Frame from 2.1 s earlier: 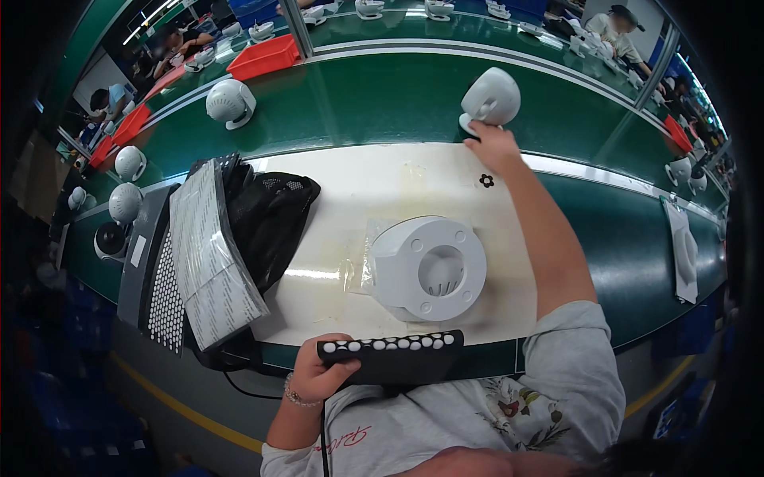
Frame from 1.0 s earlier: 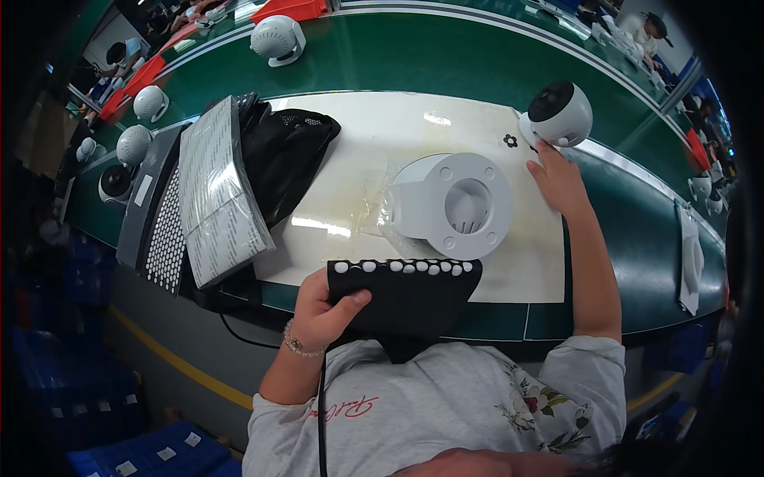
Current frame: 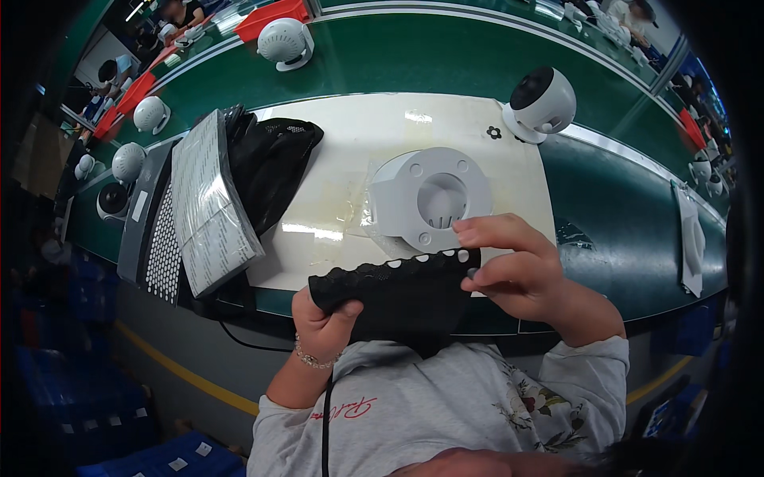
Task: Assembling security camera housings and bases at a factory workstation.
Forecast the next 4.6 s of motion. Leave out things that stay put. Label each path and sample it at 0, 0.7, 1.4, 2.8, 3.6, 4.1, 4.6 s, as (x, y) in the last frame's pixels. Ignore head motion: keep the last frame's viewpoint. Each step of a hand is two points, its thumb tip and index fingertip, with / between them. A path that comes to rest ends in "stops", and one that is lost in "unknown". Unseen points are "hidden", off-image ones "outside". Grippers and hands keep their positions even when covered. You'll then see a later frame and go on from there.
black sheet of adhesive foot pads: (398, 295) (410, 300) (438, 291) (431, 296) (441, 294) stops
left hand: (358, 300)/(354, 281) (381, 306)/(371, 294) (402, 296)/(400, 269) (402, 290)/(410, 269) (400, 288)/(400, 281) stops
right hand: (465, 276)/(477, 271) (450, 286)/(465, 274) (481, 184)/(483, 113) (445, 254)/(446, 244) (492, 239)/(493, 232) (484, 241)/(482, 233) (491, 236)/(487, 202)

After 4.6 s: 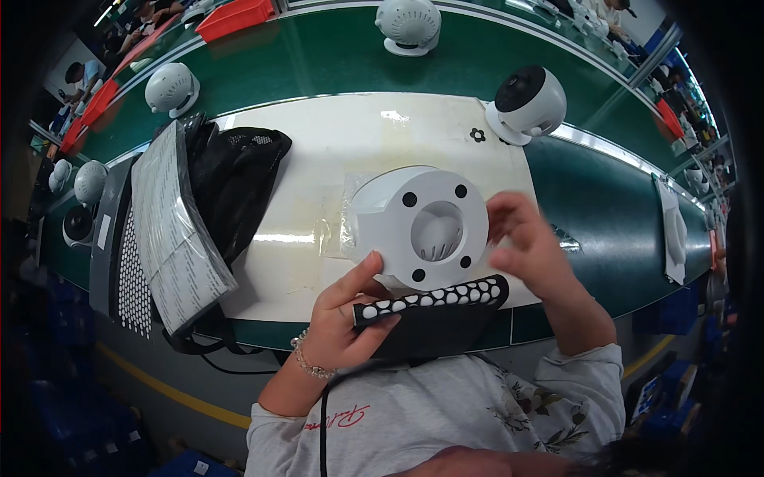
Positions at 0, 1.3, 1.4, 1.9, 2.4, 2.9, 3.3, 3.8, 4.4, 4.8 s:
black sheet of adhesive foot pads: (432, 318) (329, 312) (329, 313) (325, 318) (342, 324) (399, 327) (392, 323) (399, 327) (417, 324) (419, 325)
white camera housing with base: (408, 25) (408, 25) (408, 25) (454, 16) (405, 73) (412, 236) stops
left hand: (389, 315)/(384, 313) (290, 320)/(281, 298) (290, 322)/(282, 299) (289, 328)/(280, 307) (318, 344)/(305, 311) (364, 333)/(355, 330) (364, 318)/(354, 312) (373, 322)/(365, 311) (393, 322)/(387, 311) (396, 324)/(385, 319)
right hand: (484, 262)/(476, 220) (431, 66)/(440, 52) (426, 65)/(436, 51) (448, 46)/(451, 32) (493, 47)/(478, 38) (458, 198)/(447, 175) (441, 323)/(444, 293) (444, 315)/(458, 310) (440, 316)/(491, 282) (446, 268)/(519, 172)

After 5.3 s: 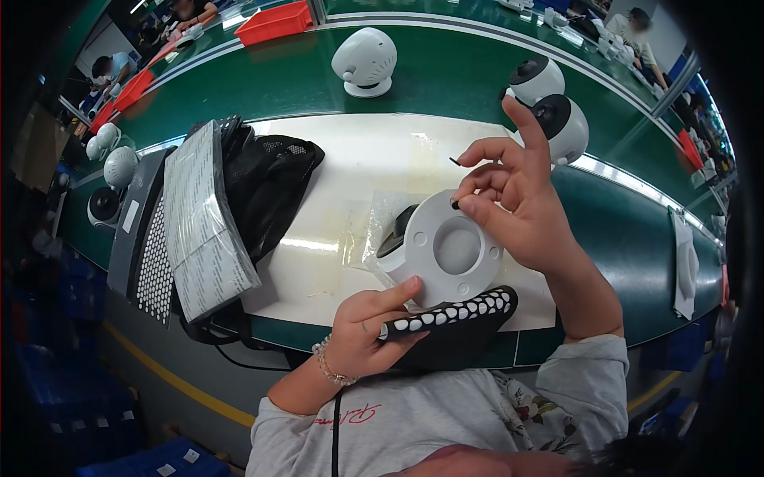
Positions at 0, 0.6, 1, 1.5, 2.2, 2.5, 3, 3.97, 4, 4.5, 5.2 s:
left hand: (415, 329)/(408, 317) (422, 330)/(414, 315) (422, 332)/(417, 314) (423, 329)/(411, 316) (424, 329)/(412, 316) (424, 328)/(412, 316) (425, 329)/(415, 316) (427, 325)/(422, 284) stops
right hand: (473, 203)/(501, 101) (441, 241)/(420, 182) (463, 264)/(440, 215) (443, 239)/(425, 207) (440, 238)/(444, 156) (437, 239)/(434, 169) (472, 278)/(472, 251) (475, 295)/(474, 286) (474, 297)/(474, 287) (471, 293)/(476, 285) (489, 301)/(495, 297)

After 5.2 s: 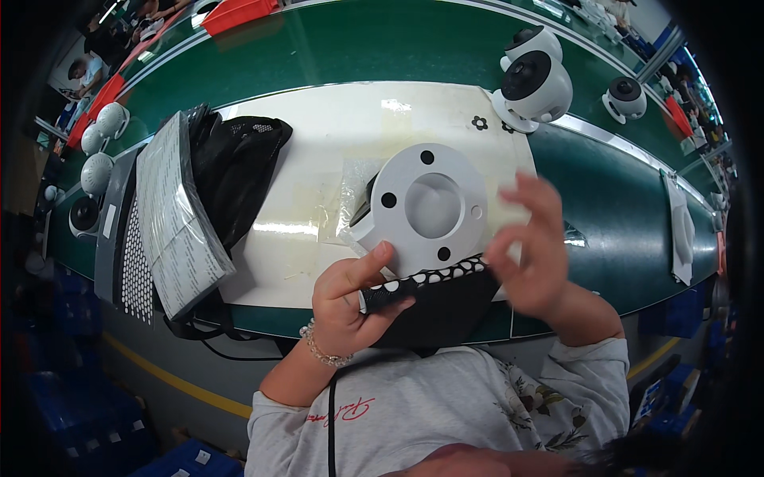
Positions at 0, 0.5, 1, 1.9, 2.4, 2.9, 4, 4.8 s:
black sheet of adhesive foot pads: (436, 302) (440, 298) (440, 295) (410, 301) (405, 295) (413, 293) (387, 316) (392, 312)
white camera housing with base: (534, 89) (534, 89) (534, 89) (534, 89) (626, 149) (639, 161) stops
white camera housing with base: (534, 45) (534, 45) (534, 45) (534, 45) (534, 45) (609, 71) (413, 206) (413, 206)
left hand: (406, 298)/(398, 259) (408, 298)/(391, 249) (407, 299)/(390, 248) (375, 311)/(368, 293) (373, 301)/(354, 256) (387, 294)/(369, 265) (366, 322)/(350, 311) (367, 306)/(354, 307)
right hand: (476, 268)/(482, 264) (489, 214)/(492, 206) (485, 213)/(477, 194) (444, 61)/(462, 57) (557, 112)/(570, 114) (572, 97)/(580, 89) (451, 322)/(486, 281) (448, 294)/(460, 291)

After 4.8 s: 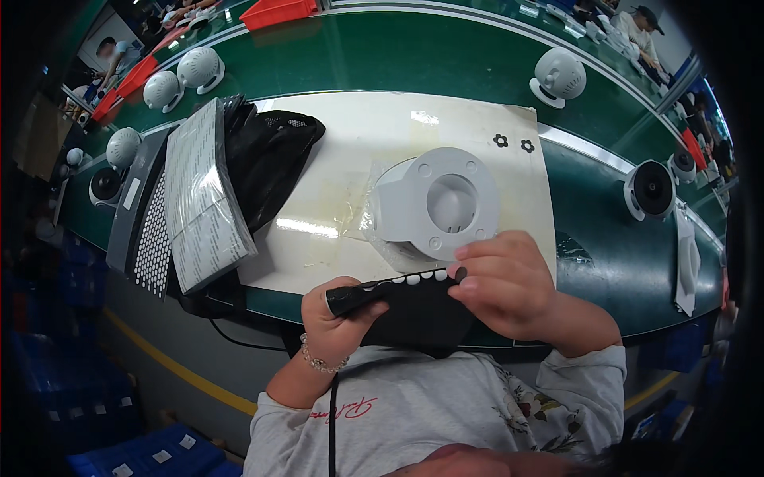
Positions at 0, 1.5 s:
black sheet of adhesive foot pads: (406, 308) (450, 303)
left hand: (383, 299)/(371, 299) (418, 306)/(407, 286)
right hand: (462, 292)/(475, 287) (488, 179)/(494, 96)

